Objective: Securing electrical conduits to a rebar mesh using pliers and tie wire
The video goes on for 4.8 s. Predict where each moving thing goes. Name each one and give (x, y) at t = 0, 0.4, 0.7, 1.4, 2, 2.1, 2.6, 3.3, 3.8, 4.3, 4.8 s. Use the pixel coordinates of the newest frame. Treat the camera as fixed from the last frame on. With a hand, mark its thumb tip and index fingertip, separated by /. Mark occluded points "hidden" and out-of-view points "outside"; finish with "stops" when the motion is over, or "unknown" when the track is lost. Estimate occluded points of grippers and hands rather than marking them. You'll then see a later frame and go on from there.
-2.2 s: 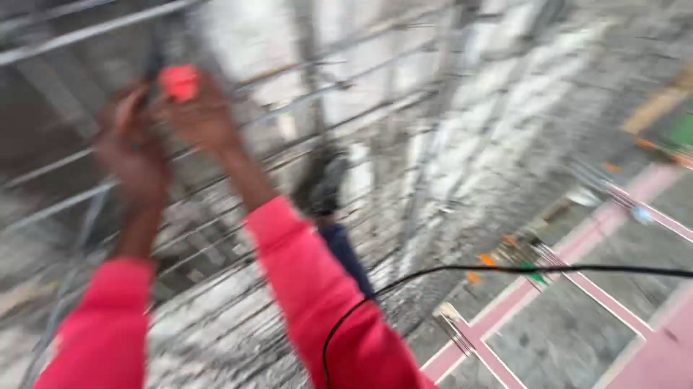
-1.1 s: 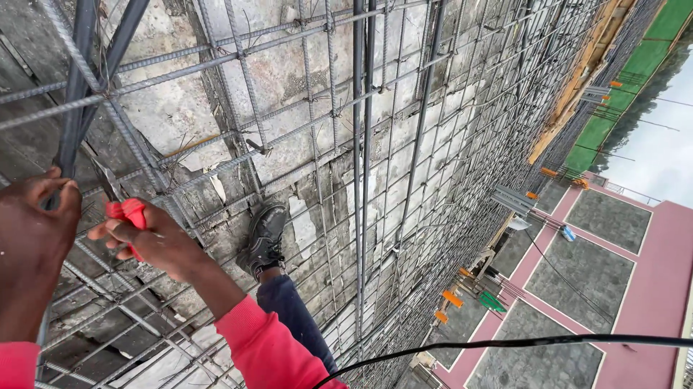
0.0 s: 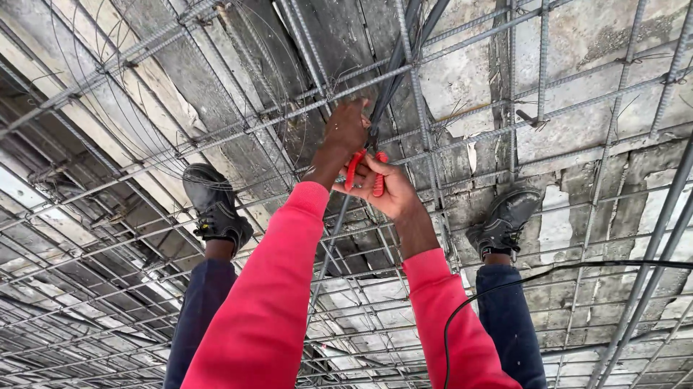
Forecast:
red-handled pliers: (367, 164) (373, 167) (368, 165) (402, 142) (385, 166) (381, 168) (367, 180) (392, 158) (391, 159) (387, 168) (383, 156)
left hand: (360, 125)/(368, 102) (359, 130)/(365, 102) (361, 135)/(366, 106) (383, 151)/(388, 155) (393, 136)/(384, 137) (393, 139)/(384, 137) (377, 142)/(371, 141) (382, 136)/(386, 135) (381, 133)/(378, 148) (371, 135)/(372, 149) (345, 232)/(339, 225)
right hand: (367, 156)/(353, 152) (365, 172)/(355, 169) (361, 166)/(351, 164) (410, 156)/(421, 144) (383, 187)/(405, 150) (368, 186)/(393, 158) (375, 161)/(351, 177) (409, 162)/(416, 140) (375, 170)/(412, 149) (382, 148)/(368, 164) (369, 166)/(379, 171)

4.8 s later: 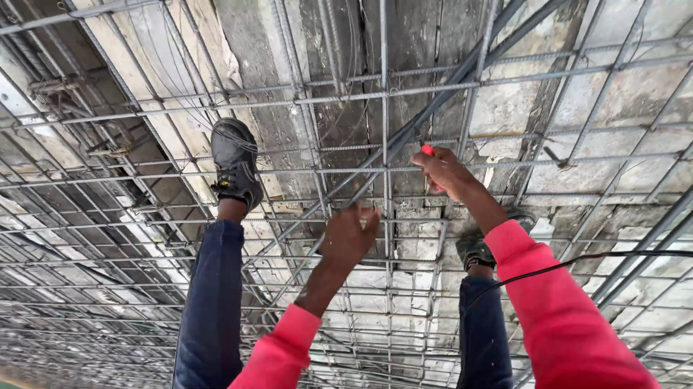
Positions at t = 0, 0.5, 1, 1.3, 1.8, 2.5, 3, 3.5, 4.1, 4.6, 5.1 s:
red-handled pliers: (427, 152) (425, 191) (400, 177) (399, 176) (404, 169) (439, 144) (449, 171) (394, 171) (397, 164) (412, 166) (441, 143)
left hand: (382, 217)/(373, 208) (403, 301)/(390, 271) (388, 299)/(376, 272) (388, 301)/(378, 275) (391, 301)/(379, 274) (418, 310)/(408, 277) (419, 300)/(407, 266) (392, 296)/(381, 265) (389, 294)/(379, 267) (400, 297)/(390, 268) (412, 299)/(402, 266)
right hand: (411, 159)/(418, 166) (421, 201)/(406, 186) (400, 188)/(387, 167) (402, 185)/(383, 161) (408, 177)/(395, 155) (449, 151)/(459, 147) (443, 174)/(442, 176) (405, 168)/(388, 154) (410, 161)/(394, 146) (411, 156)/(405, 156) (453, 170)/(447, 164)

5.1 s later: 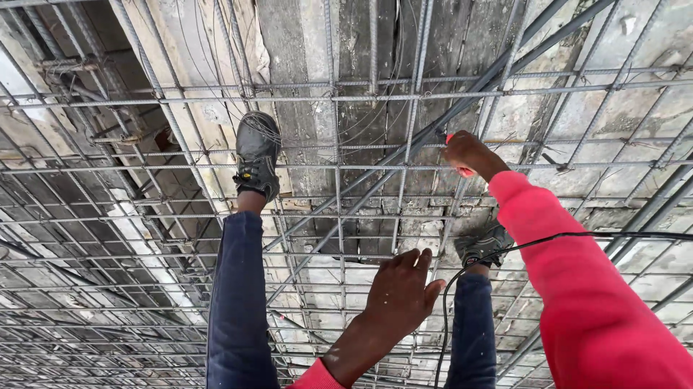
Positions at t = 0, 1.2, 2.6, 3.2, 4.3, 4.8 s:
red-handled pliers: (449, 139) (433, 269) (435, 267) (435, 256) (432, 241) outside
bundle of thin tie wire: (243, 118) (243, 118) (243, 118) (243, 118) (400, 263) (521, 374)
left hand: (441, 279)/(429, 249) (410, 122)/(406, 121) (431, 104)/(412, 100) (424, 148)/(424, 137) unknown
right hand: (460, 165)/(454, 159) (437, 277)/(423, 270) (439, 274)/(430, 265) (434, 267)/(434, 252) (433, 247)/(431, 227) outside

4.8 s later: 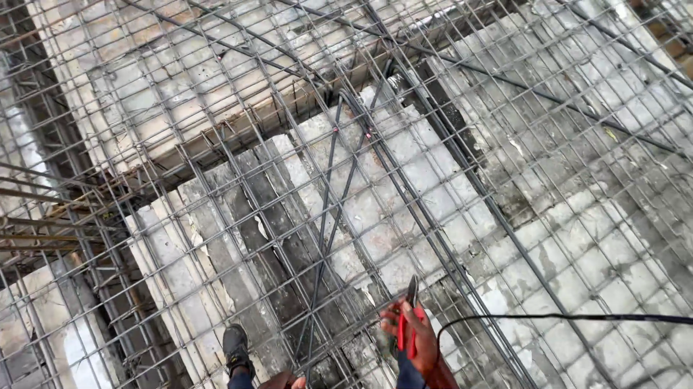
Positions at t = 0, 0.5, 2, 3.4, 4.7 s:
red-handled pliers: (409, 314) (408, 332) (534, 331) (430, 375) (470, 355)
bundle of thin tie wire: (344, 344) (366, 275) (433, 298) (379, 266) (419, 311)
left hand: (310, 371)/(301, 384) (352, 379)/(355, 365) outside (371, 380)/(400, 388) outside
right hand: (406, 305)/(399, 302) (386, 336)/(386, 321) (524, 301)/(524, 294) (393, 361)/(390, 345) (466, 318)/(457, 308)

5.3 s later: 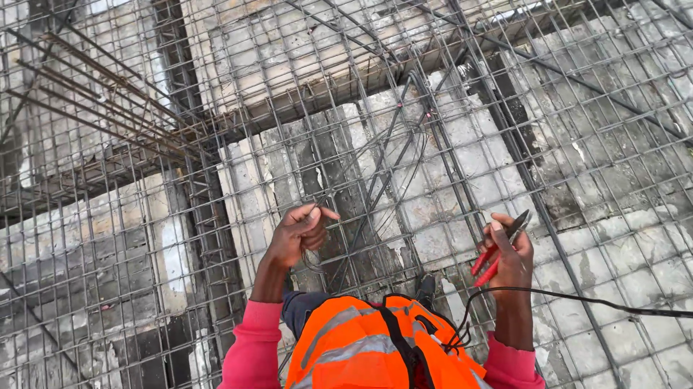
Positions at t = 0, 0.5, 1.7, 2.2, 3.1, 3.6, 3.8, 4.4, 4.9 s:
red-handled pliers: (499, 247) (411, 227) (472, 227) (471, 255) (420, 219) (414, 227) (417, 232) (419, 236) (426, 238)
bundle of thin tie wire: (381, 189) (372, 213) (392, 240) (314, 200) (373, 223) (389, 223) (385, 238) (354, 211) (392, 236)
left hand: (318, 211)/(335, 215) (335, 231)/(350, 239) (363, 211)/(385, 226) (335, 194)/(360, 200) (371, 193)/(397, 195) (382, 193)/(394, 205) (367, 191)/(388, 172) (385, 214)/(402, 219) (378, 209)/(399, 224)
right hand: (493, 225)/(495, 216) (396, 209)/(393, 187) (451, 212)/(452, 196) (461, 247)/(469, 226) (412, 221)/(406, 203) (400, 227)/(400, 227) (402, 238)/(396, 225) (411, 241)/(407, 221) (410, 241)/(409, 229)

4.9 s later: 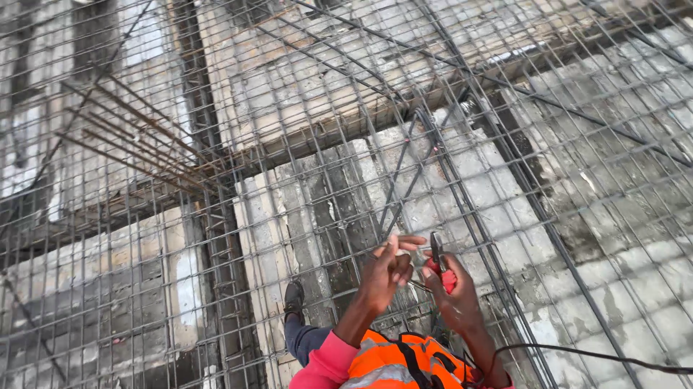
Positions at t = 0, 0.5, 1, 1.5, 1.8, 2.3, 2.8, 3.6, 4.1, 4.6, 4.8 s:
red-handled pliers: (440, 267) (412, 265) (386, 268) (393, 266) (398, 271) (435, 310) outside outside outside outside outside
bundle of thin tie wire: (407, 265) (332, 240) (330, 243) (342, 236) (347, 221) (409, 269) (595, 303) outside outside outside outside
left hand: (393, 238)/(413, 252) (327, 236)/(338, 246) (347, 247)/(365, 247) (360, 245)/(375, 248) (383, 251)/(384, 233) (437, 302)/(428, 287) (602, 361)/(603, 373) outside outside outside outside
right hand: (425, 270)/(423, 258) (405, 265)/(400, 248) (380, 273)/(378, 250) (387, 268)/(388, 254) (389, 268)/(387, 253) (429, 303)/(429, 309) (574, 381)/(569, 378) (672, 368)/(652, 364) outside outside outside

